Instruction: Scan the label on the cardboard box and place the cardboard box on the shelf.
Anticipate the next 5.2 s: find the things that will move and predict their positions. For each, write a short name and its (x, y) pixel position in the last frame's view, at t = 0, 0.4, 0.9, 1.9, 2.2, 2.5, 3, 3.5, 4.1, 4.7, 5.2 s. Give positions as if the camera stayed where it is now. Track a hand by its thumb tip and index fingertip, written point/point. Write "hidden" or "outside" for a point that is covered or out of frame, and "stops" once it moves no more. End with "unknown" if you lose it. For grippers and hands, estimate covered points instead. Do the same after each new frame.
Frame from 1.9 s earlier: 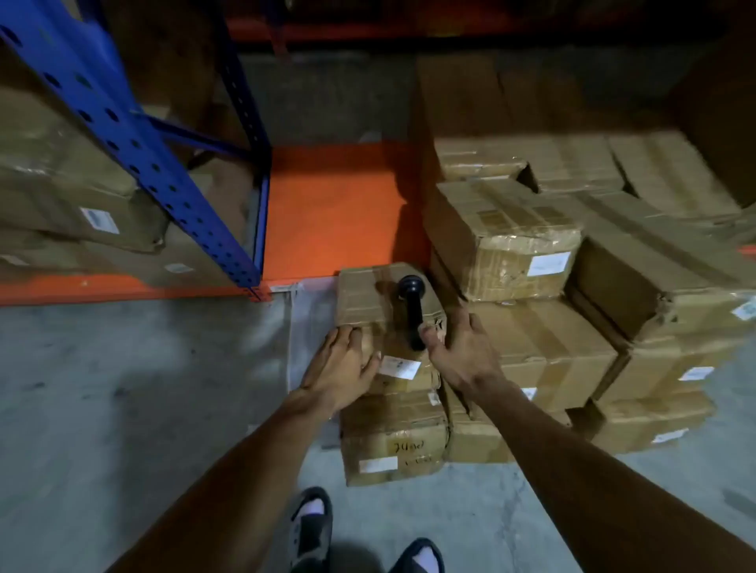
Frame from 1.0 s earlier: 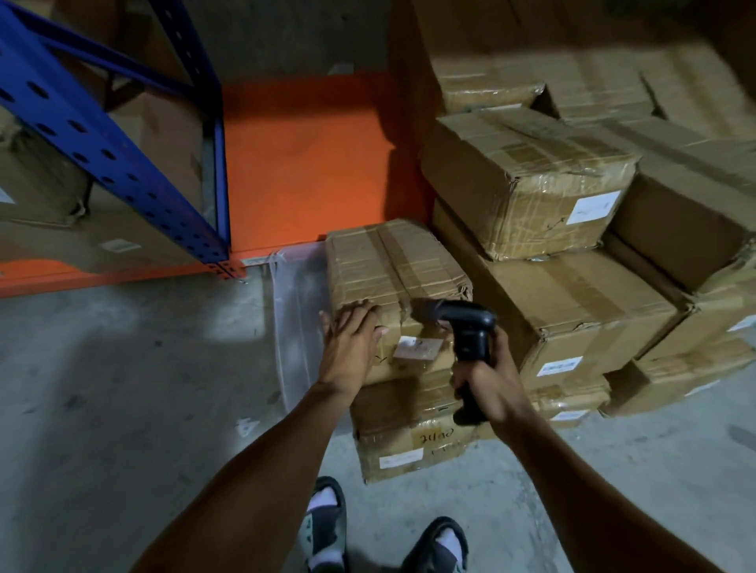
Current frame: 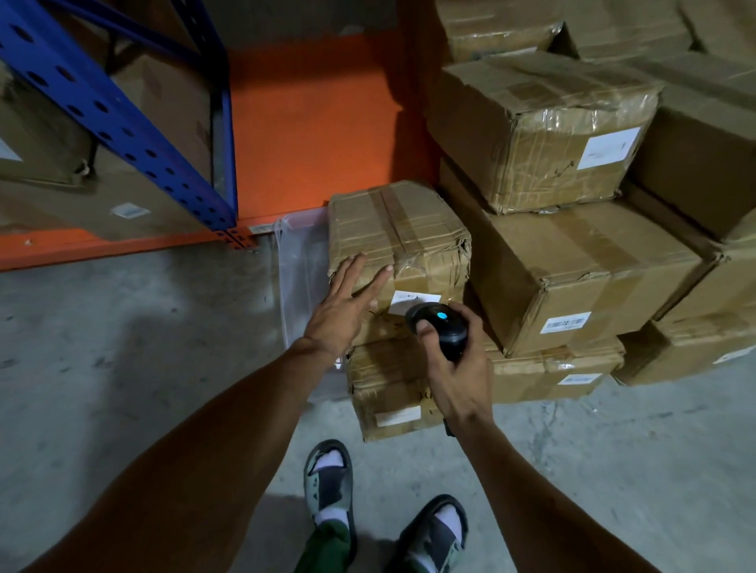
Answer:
black handheld barcode scanner: (444, 337) (446, 331) (453, 337) (422, 327) (424, 329) (425, 339) stops
small cardboard box with tilted label: (397, 258) (398, 257) (399, 258) (401, 219) (401, 213) (400, 221) (392, 221) (394, 234) (397, 200) (443, 79) hidden
left hand: (344, 312)/(388, 265) (342, 312)/(389, 267) (378, 323)/(383, 264) (365, 234)/(381, 185) (364, 230)/(382, 180) (363, 233)/(381, 183) (373, 194)/(364, 143) (366, 185)/(331, 171) (358, 177)/(343, 149) unknown
right hand: (422, 324)/(446, 302) (423, 326)/(449, 302) (426, 332)/(459, 307) (415, 334)/(437, 315) (414, 333)/(444, 305) (428, 281)/(471, 260) (420, 142)/(461, 150) (423, 180)/(449, 181) (438, 173)/(466, 145) unknown

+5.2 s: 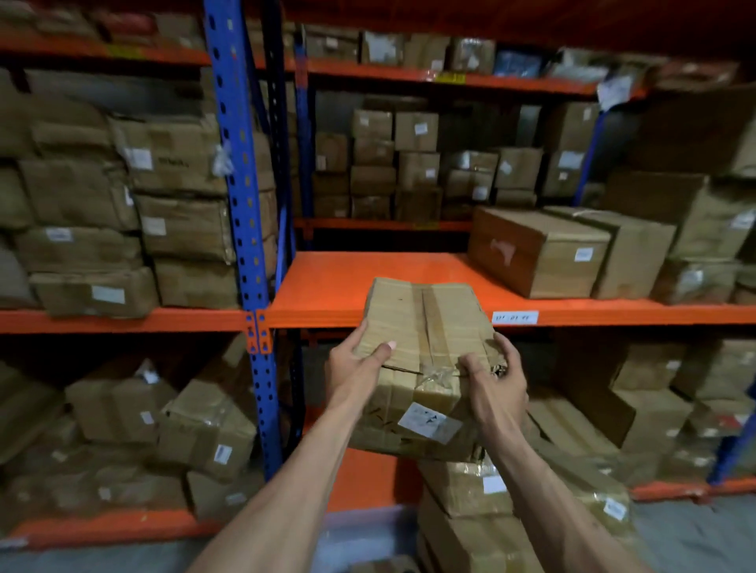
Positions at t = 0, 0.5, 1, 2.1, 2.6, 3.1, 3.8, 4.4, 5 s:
small cardboard box with tilted label: (423, 366) (363, 293) (330, 271) (310, 259) (307, 270) (307, 270) hidden hidden hidden
cardboard box marked 7480: (384, 566) (384, 566) (384, 566) (384, 566) (384, 566) (384, 566) (384, 566) outside (396, 572)
left hand: (393, 345)/(367, 320) (341, 269)/(320, 256) (310, 255)/(293, 239) (294, 265)/(292, 244) (305, 322)/(299, 301) (360, 469)/(347, 454) outside outside (370, 565)/(385, 546)
right hand: (465, 356)/(492, 332) (392, 274)/(410, 256) (351, 252)/(372, 240) (317, 268)/(325, 249) (340, 318)/(352, 297) (399, 460)/(414, 443) outside outside/(427, 572) outside/(402, 572)

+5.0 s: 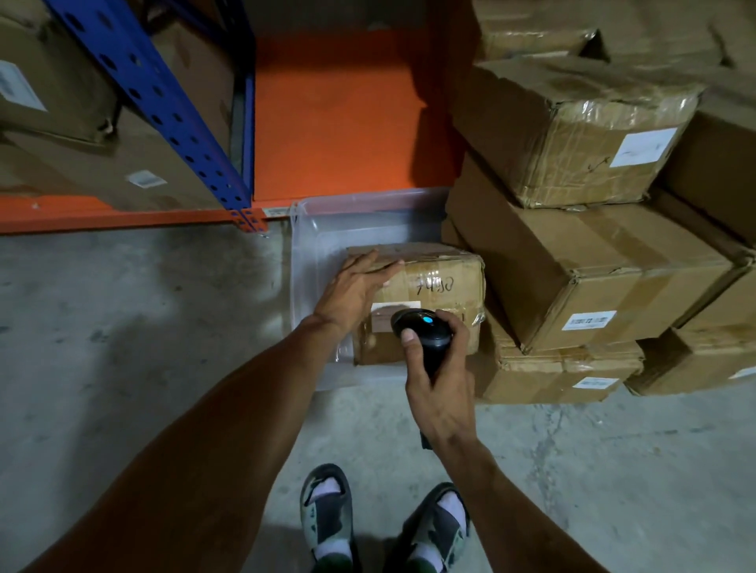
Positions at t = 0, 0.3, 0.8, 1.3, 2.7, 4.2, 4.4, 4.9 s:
black handheld barcode scanner: (428, 343) (428, 344) (420, 341) (416, 322) (591, 234) stops
cardboard box marked 7480: (419, 301) (407, 302) (404, 295) (396, 285) (443, 262) (408, 311) (413, 317) (407, 345)
left hand: (372, 284)/(398, 258) (382, 305)/(402, 269) (379, 277)/(395, 246) (376, 274)/(392, 241) (355, 246)/(413, 235) (390, 332)/(376, 311) (391, 340)/(365, 311) (390, 353)/(355, 325)
right hand: (409, 333)/(435, 311) (411, 335)/(436, 314) (400, 334)/(427, 312) (397, 319)/(426, 296) (566, 223)/(604, 217) (418, 333)/(440, 311) (420, 331)/(446, 305) (420, 353)/(443, 321)

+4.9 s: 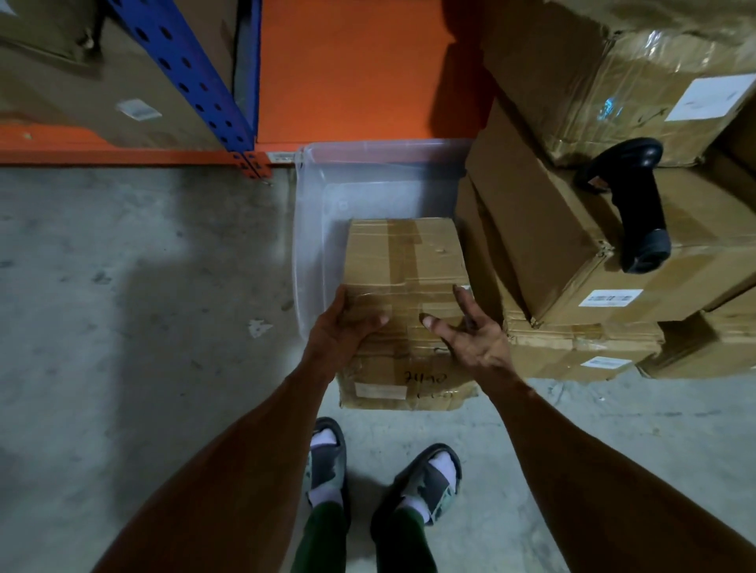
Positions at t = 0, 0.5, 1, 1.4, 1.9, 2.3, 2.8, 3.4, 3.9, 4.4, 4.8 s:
cardboard box marked 7480: (405, 312) (405, 257) (593, 29) hidden hidden hidden hidden hidden hidden hidden hidden
left hand: (390, 317)/(356, 285) (354, 285)/(284, 220) unknown
right hand: (423, 319)/(451, 287) (433, 295)/(486, 239) unknown

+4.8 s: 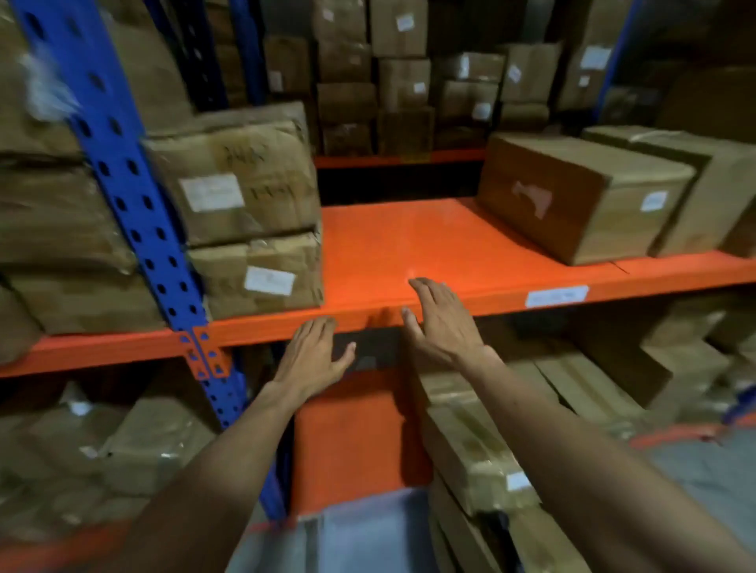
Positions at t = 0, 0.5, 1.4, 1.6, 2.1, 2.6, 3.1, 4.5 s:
black handheld barcode scanner: (502, 541) (502, 541) (502, 540) (510, 540) (552, 522) (555, 515) (548, 505) (545, 527)
cardboard box with glossy tape: (478, 455) (478, 455) (478, 455) (478, 455) (490, 459) (492, 461) (492, 461) (467, 462)
left hand: (352, 345)/(333, 325) (514, 503)/(481, 463) (473, 482)/(478, 460) (478, 483)/(479, 460) (490, 484)/(495, 454) (493, 485)/(496, 457) (493, 487)/(496, 458) (457, 491)/(456, 455)
right hand: (407, 310)/(416, 282) (570, 485)/(576, 460) (496, 537)/(512, 517) (505, 535)/(519, 517) (541, 503)/(554, 491) (547, 497)/(559, 488) (542, 499)/(552, 487) (536, 516)/(555, 512)

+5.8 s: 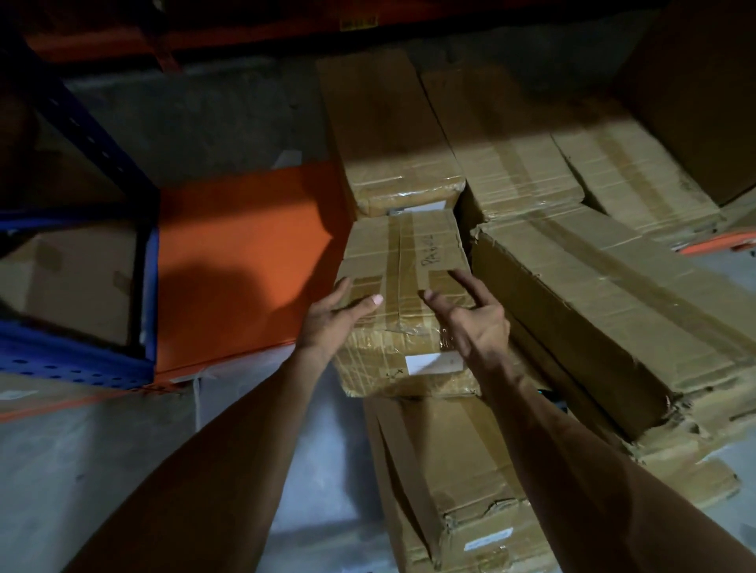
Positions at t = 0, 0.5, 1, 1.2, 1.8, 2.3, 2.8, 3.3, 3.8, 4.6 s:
cardboard box with glossy tape: (404, 302) (401, 311) (414, 351) outside hidden hidden hidden hidden hidden hidden
left hand: (381, 301)/(354, 280) (376, 309)/(342, 281) (362, 354)/(327, 276) unknown
right hand: (425, 292)/(448, 272) (434, 306)/(474, 275) (500, 348)/(552, 272) unknown

